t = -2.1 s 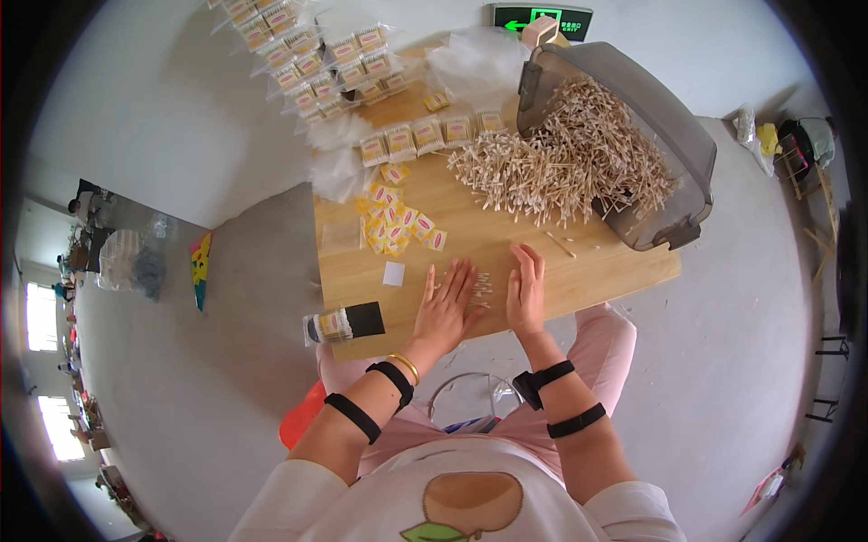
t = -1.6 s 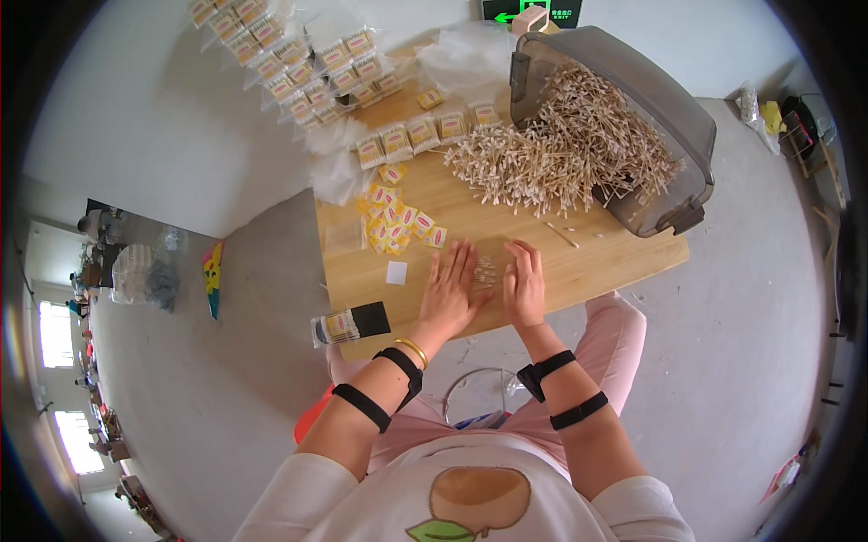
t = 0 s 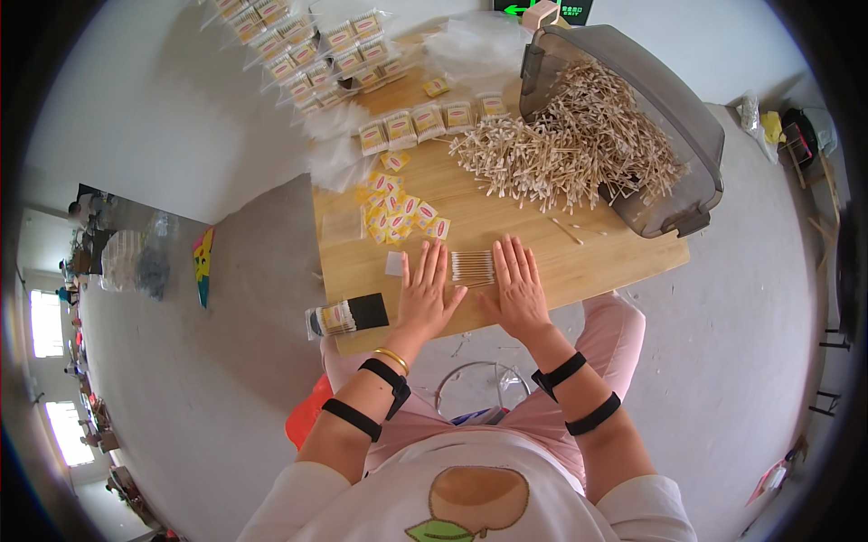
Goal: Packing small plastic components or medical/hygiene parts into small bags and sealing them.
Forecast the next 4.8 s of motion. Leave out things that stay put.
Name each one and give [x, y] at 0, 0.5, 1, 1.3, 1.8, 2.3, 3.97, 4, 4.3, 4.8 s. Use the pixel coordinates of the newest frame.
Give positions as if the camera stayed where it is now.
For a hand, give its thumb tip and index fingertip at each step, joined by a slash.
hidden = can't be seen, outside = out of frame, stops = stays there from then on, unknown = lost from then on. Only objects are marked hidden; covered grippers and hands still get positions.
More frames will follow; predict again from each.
left hand: [466, 289]/[440, 246] [479, 292]/[448, 247] [475, 292]/[449, 247] [466, 306]/[453, 275] [469, 311]/[466, 282] [458, 299]/[448, 288] [306, 445]/[307, 448] [305, 445]/[305, 447] [306, 432]/[299, 433] [416, 316]/[410, 301]
right hand: [483, 293]/[497, 244] [473, 287]/[482, 245] [476, 282]/[480, 243] [481, 280]/[487, 240] [480, 277]/[480, 273] [473, 295]/[471, 291] [515, 259]/[517, 258] [503, 266]/[505, 264] [485, 264]/[485, 261] [490, 265]/[478, 250]

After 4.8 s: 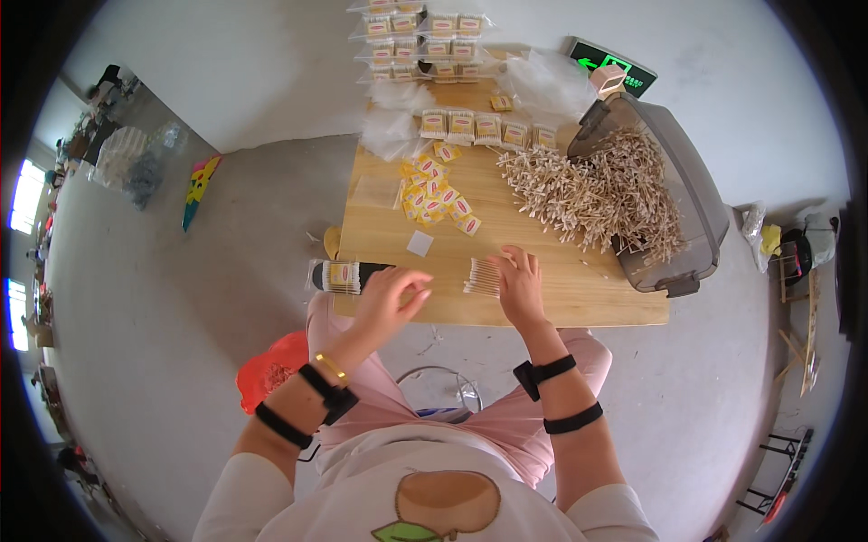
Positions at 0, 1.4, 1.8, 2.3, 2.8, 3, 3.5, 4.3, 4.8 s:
bunch of cotton swabs: [483, 276] [478, 276] [480, 278] [473, 277] [462, 279] [408, 281] [394, 281] [380, 281] [371, 281]
left hand: [428, 297]/[426, 281] [483, 297]/[477, 255] [479, 296]/[470, 250] [477, 301]/[464, 256] [304, 268]/[286, 252] [311, 268]/[295, 261] [325, 264]/[304, 253] [330, 258]/[344, 269] [326, 259]/[328, 276]
right hand: [499, 274]/[493, 257] [468, 297]/[490, 261] [477, 303]/[501, 264] [469, 299]/[486, 259] [462, 295]/[470, 260] [410, 299]/[414, 263] [398, 297]/[399, 261] unknown

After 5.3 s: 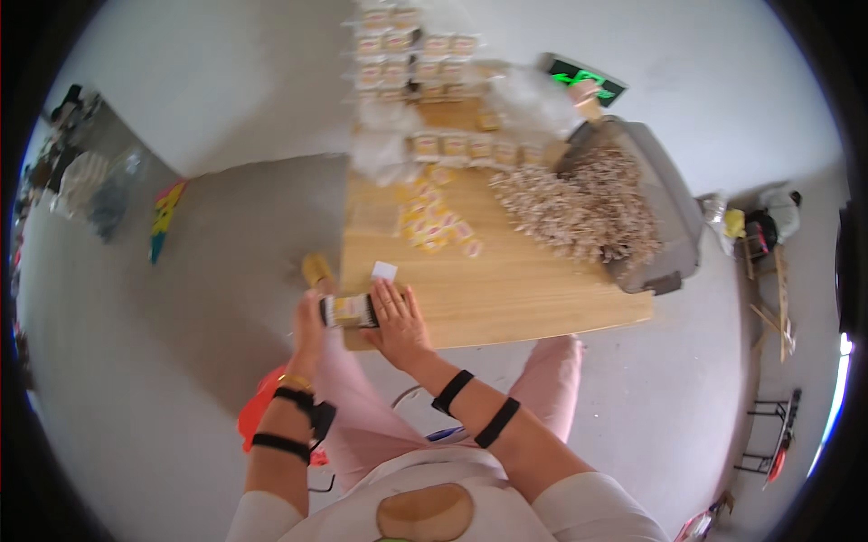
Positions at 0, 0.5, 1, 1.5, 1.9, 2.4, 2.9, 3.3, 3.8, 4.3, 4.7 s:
small white paper card: [384, 271] [384, 271] [399, 241] [417, 325] [418, 328] hidden hidden hidden hidden hidden hidden
bunch of cotton swabs: hidden hidden hidden hidden hidden hidden hidden [497, 298] [489, 314] [489, 300] [493, 296]
left hand: [312, 292]/[323, 301] [316, 320]/[309, 312] [420, 279]/[405, 245] [421, 348]/[427, 335] [420, 339]/[418, 337] [435, 273]/[432, 247] [463, 342]/[471, 311] [488, 336]/[489, 296] [476, 351]/[485, 314] [486, 337]/[484, 300] [493, 319]/[488, 280]
right hand: [364, 332]/[377, 287] [416, 285]/[421, 246] [437, 337]/[436, 305] [483, 310]/[492, 285] [483, 312]/[492, 287] [493, 308]/[510, 283] [502, 285]/[506, 279] [543, 247]/[556, 247] [512, 291]/[519, 290] [528, 292]/[534, 283] [549, 254]/[559, 251]

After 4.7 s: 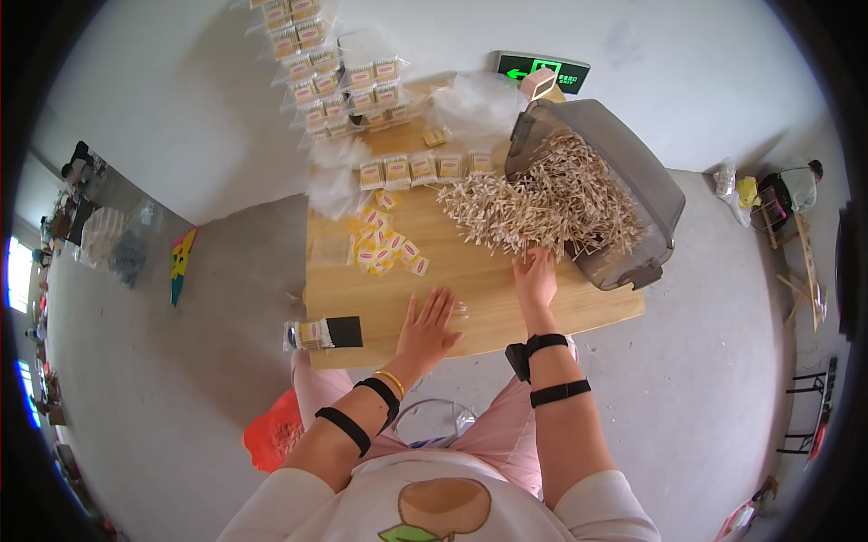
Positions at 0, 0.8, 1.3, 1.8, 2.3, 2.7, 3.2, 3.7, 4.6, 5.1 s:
bunch of cotton swabs: [457, 310] [453, 325] [451, 327] [451, 322] [453, 327] [451, 329] [450, 330] [455, 329] stops
left hand: [459, 333]/[450, 295] [453, 353]/[444, 314] [447, 320]/[432, 285] [451, 339]/[438, 302] [451, 339]/[447, 306] [446, 347]/[447, 313] stops
right hand: [518, 261]/[528, 257] [471, 303]/[474, 301] [494, 301]/[497, 298] [470, 295]/[471, 293] [492, 271]/[492, 253] [506, 289]/[507, 277] [479, 269]/[482, 261] [502, 259]/[514, 261] [524, 294]/[529, 294] [476, 276]/[480, 270]

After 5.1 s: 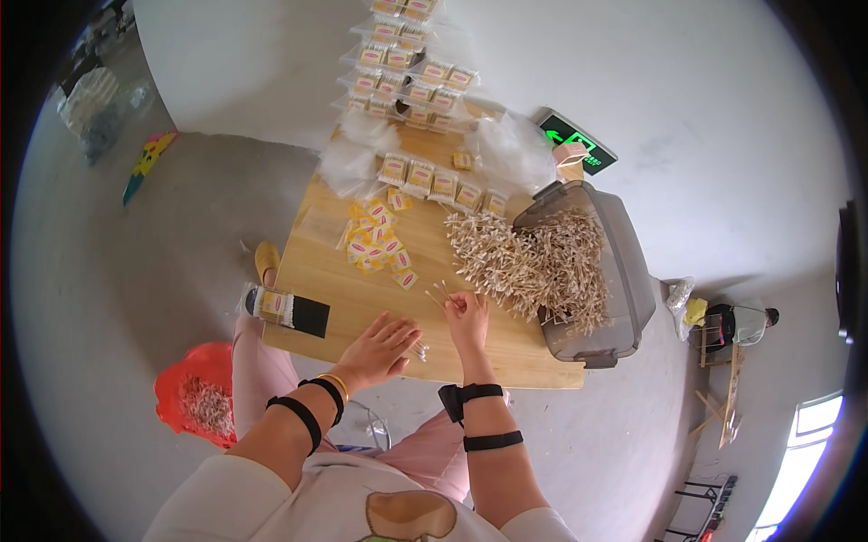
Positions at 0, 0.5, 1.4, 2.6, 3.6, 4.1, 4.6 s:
bunch of cotton swabs: [419, 351] [419, 350] [416, 349] [422, 348] [422, 341] [415, 341] [411, 333]
right hand: [448, 304]/[454, 300] [439, 308]/[443, 305] [426, 332]/[428, 328] [494, 280]/[494, 279] [462, 325]/[461, 319] [436, 330]/[444, 309] [459, 338]/[468, 321]

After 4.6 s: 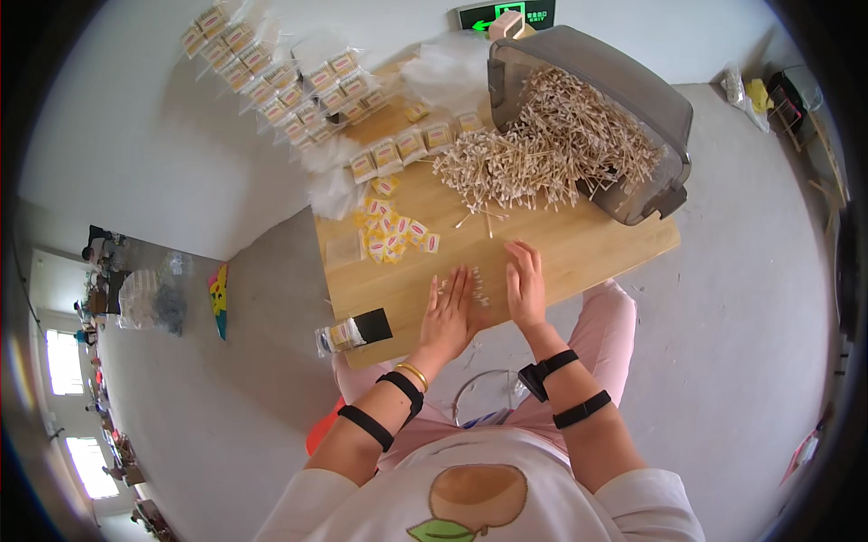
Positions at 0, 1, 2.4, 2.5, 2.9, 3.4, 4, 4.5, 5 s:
bunch of cotton swabs: [471, 287] [471, 291] [460, 299] [461, 298] [464, 292] [446, 289] [458, 295] stops
left hand: [484, 317]/[467, 274] [487, 322]/[468, 278] [464, 308]/[437, 267] [468, 312]/[441, 267] [479, 309]/[446, 262] [463, 307]/[438, 275] [467, 319]/[445, 280] [474, 325]/[459, 291] [478, 327]/[462, 290]
right hand: [512, 266]/[511, 245] [509, 267]/[506, 248] [489, 279]/[483, 256] [497, 277]/[490, 255] [496, 286]/[491, 263] [449, 294]/[444, 265] [491, 291]/[483, 269] [471, 291]/[468, 286] [468, 284]/[467, 282]

